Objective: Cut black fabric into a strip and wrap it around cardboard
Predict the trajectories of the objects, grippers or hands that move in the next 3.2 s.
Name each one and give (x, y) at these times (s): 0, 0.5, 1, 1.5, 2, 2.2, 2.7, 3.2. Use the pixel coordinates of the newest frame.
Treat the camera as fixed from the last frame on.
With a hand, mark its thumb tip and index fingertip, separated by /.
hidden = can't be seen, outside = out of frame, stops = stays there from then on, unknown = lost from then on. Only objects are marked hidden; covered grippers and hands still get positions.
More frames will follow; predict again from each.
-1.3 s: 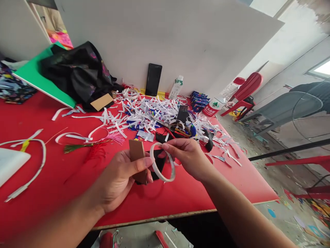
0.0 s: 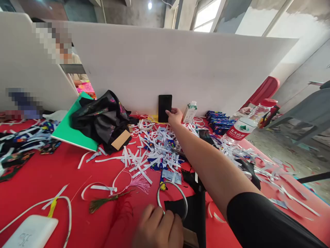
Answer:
small brown cardboard piece: (190, 238) (179, 224) (168, 210) (169, 211) (169, 209) (169, 208) (168, 207) (169, 209)
thin white tape roll: (172, 200) (183, 211) (188, 220) stops
black smartphone: (165, 108) (192, 134) (197, 184) stops
left hand: (168, 213)/(178, 219) (176, 206)/(171, 184) (195, 225)/(172, 178) (198, 226)/(173, 176) (196, 224)/(170, 173) (191, 219)/(170, 173) (192, 221)/(175, 184) (191, 220)/(173, 177)
right hand: (167, 107)/(169, 107) (199, 131)/(196, 125) (209, 195)/(196, 172) (200, 232)/(189, 176) (196, 220)/(187, 172) (197, 218)/(187, 173) (204, 210)/(188, 177) (202, 213)/(189, 177)

